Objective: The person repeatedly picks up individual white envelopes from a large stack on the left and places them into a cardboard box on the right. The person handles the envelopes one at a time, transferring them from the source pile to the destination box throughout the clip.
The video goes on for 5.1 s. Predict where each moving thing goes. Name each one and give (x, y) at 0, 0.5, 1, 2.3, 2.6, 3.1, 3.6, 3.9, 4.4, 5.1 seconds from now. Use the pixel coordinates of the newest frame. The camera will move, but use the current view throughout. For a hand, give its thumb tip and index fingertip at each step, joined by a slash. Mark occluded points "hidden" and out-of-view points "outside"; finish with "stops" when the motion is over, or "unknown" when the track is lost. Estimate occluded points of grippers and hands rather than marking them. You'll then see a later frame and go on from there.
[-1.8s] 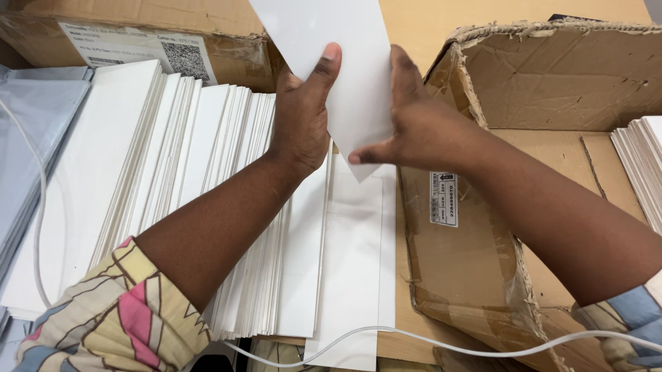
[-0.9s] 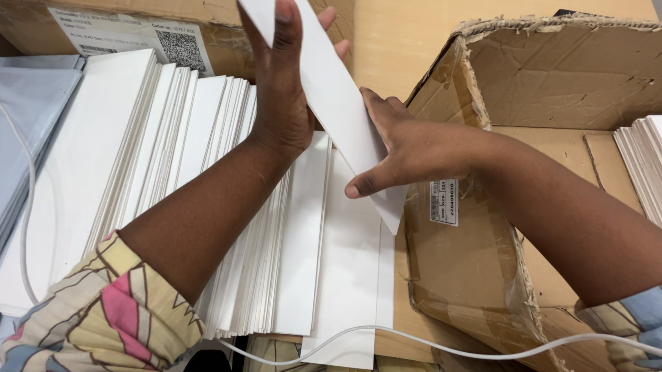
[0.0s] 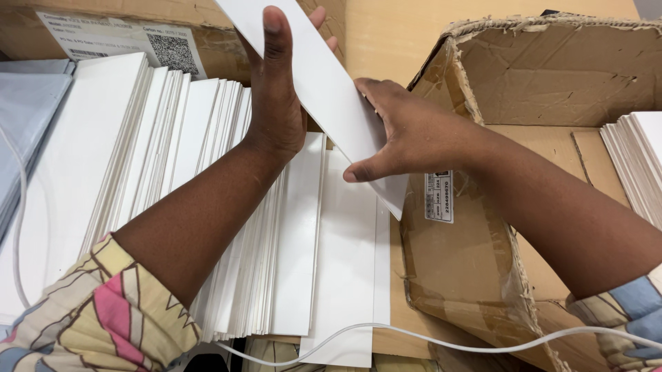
bunch of white envelopes: (326, 91) (630, 58) outside hidden outside stops
bunch of white envelopes: (343, 258) (343, 258) (343, 258) (343, 258) (351, 257) (366, 265) (373, 266) (373, 264) (374, 270) (391, 232)
left hand: (275, 42)/outside (450, 266)/(487, 171) (445, 271)/(523, 241) (365, 230)/(367, 158) (361, 238)/(360, 170) (374, 243)/(362, 167) (374, 248)/(363, 180) (373, 188)/(366, 181) (379, 201)/(368, 207) (395, 132)/(387, 132)
right hand: (348, 183)/(361, 80) (609, 75)/(637, 19) outside (557, 141)/(589, 90) (383, 140)/(400, 96) (376, 174)/(391, 148) (383, 182)/(395, 160) (383, 186)/(395, 163) (382, 188)/(397, 165) (392, 152)/(399, 110)

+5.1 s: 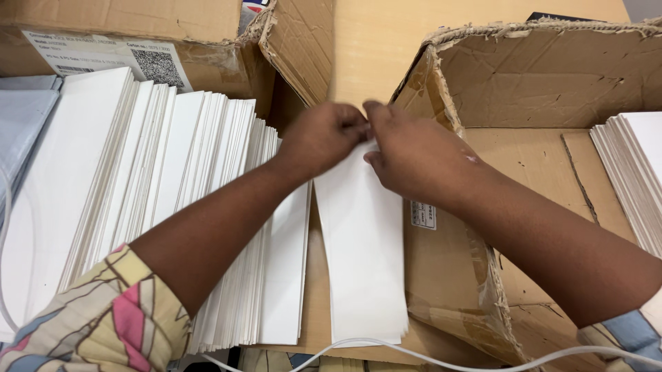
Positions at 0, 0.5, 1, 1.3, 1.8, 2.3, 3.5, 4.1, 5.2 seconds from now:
bunch of white envelopes: (362, 236) (354, 158) (372, 130) (345, 89) (347, 104) (319, 86) outside outside outside
white envelope: hidden (295, 140) (306, 176) stops
left hand: (372, 133)/(365, 133) (307, 25)/(309, 45) (376, 106)/(380, 83) (334, 56)/(342, 49) (367, 115)/(364, 90) (315, 59)/(310, 30) (401, 274)/(478, 216) (403, 268)/(483, 219) (406, 269)/(482, 219)
right hand: (368, 154)/(373, 111) (381, 91)/(394, 61) (412, 77)/(459, 8) (381, 120)/(385, 56) (384, 120)/(370, 81) (329, 192)/(376, 52) outside (646, 220)/outside outside

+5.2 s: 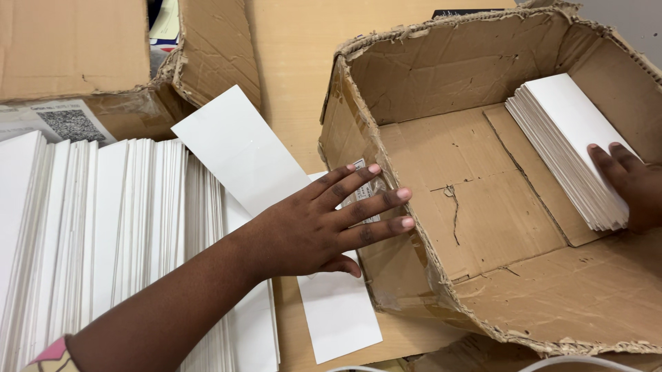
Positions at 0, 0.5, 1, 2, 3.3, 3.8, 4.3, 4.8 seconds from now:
bunch of white envelopes: (586, 139) (520, 180) stops
white envelope: (255, 174) (265, 195) (290, 228) (329, 312) (261, 141) (181, 89) (205, 56) (577, 42)
white envelope: (333, 284) (333, 284) (333, 284) (334, 309) (280, 130) (195, 85) (216, 53) (565, 40)
left hand: (357, 284)/(411, 223) (264, 161)/(220, 87) (286, 173)/(269, 123) (309, 270)/(313, 222) (275, 123)/(288, 112) (135, 64)/(162, 32) (161, 112)/(181, 29) (381, 307)/(430, 247)
right hand: (613, 219)/(598, 144) (554, 185)/(543, 128) (318, 148)/(315, 84) (306, 186)/(292, 137) (306, 137)/(307, 103) (260, 198)/(277, 58) (258, 172)/(277, 33) (545, 114)/(585, 31)

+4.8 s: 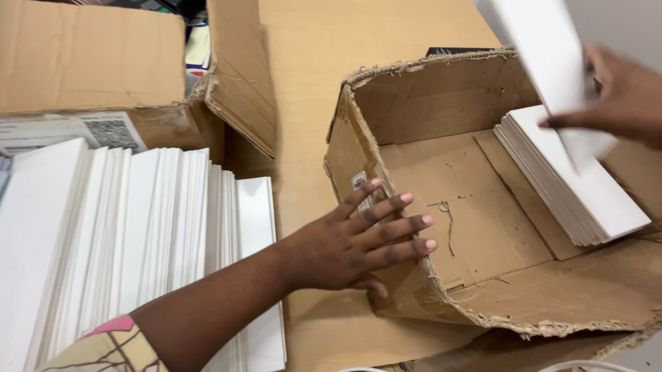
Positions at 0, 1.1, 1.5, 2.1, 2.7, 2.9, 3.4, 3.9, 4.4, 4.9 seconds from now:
white envelope: (548, 67) (581, 159) (583, 164) (583, 164) (583, 164) (583, 164) (583, 164) hidden hidden hidden
white envelope: (548, 67) (581, 162) hidden hidden hidden hidden hidden hidden hidden hidden
bunch of white envelopes: (33, 238) (33, 238) (33, 238) (33, 238) (33, 238) (33, 238) (33, 238) (33, 238) outside (57, 320)
worn open cardboard box: (494, 196) (494, 196) (494, 196) (498, 186) (496, 178) (443, 245) stops
left hand: (387, 302)/(431, 244) (392, 291)/(436, 235) (394, 287)/(435, 234) (394, 276)/(423, 232) (400, 278)/(428, 227) (399, 281)/(428, 229) (383, 290)/(429, 242) (334, 303)/(349, 275) (22, 268)/outside (113, 272)/(55, 249)
right hand: (533, 130)/(565, 60) (572, 196)/(601, 167) (602, 149)/(624, 146) (603, 149)/(621, 155) (550, 171)/(554, 134) (552, 184)/(539, 148) (490, 155)/(478, 113) (202, 177)/(179, 157) (215, 227)/(202, 196) (196, 296)/(195, 251)

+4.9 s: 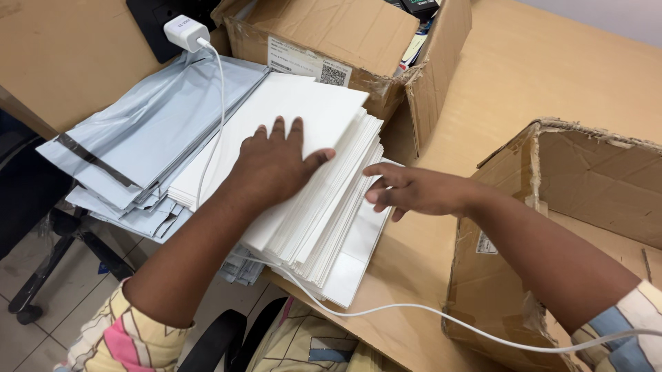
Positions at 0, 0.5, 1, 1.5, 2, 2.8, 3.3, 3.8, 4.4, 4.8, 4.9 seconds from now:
bunch of white envelopes: (300, 155) (331, 192) (376, 157) (385, 62) (411, 72) (655, 146) outside outside outside stops
left hand: (331, 151)/(299, 123) (346, 189)/(328, 148) (360, 159)/(314, 100) (362, 82)/(363, 47) (388, 141)/(394, 111) (418, 214)/(432, 148) (416, 225)/(436, 180) (415, 221)/(432, 177) (400, 195)/(405, 174) (369, 162)/(364, 139) (345, 154)/(329, 118)
right hand: (368, 194)/(365, 175) (350, 195)/(352, 179) (393, 139)/(397, 120) (388, 133)/(403, 86) (368, 148)/(413, 88) (606, 120)/(623, 123) outside outside (622, 249)/(651, 227) (380, 196)/(380, 168) (378, 202)/(377, 171)

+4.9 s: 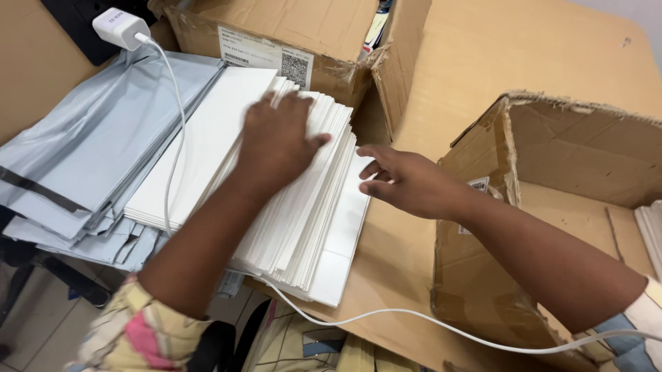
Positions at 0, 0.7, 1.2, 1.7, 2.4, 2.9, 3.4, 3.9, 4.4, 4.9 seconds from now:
bunch of white envelopes: (202, 145) (241, 144) (274, 178) (444, 48) (406, 72) (486, 95) outside outside outside outside
left hand: (324, 137)/(304, 100) (287, 120)/(255, 91) (311, 168)/(275, 96) (451, 100)/outside (394, 98)/(409, 85) (422, 153)/(428, 96) (433, 243)/(450, 170) (441, 234)/(449, 158) stops
right hand: (364, 185)/(360, 152) (367, 208)/(362, 175) (362, 223)/(351, 183) (390, 154)/(385, 143) (381, 152)/(429, 74) (448, 116)/(493, 50) outside outside outside (601, 233)/(642, 203)

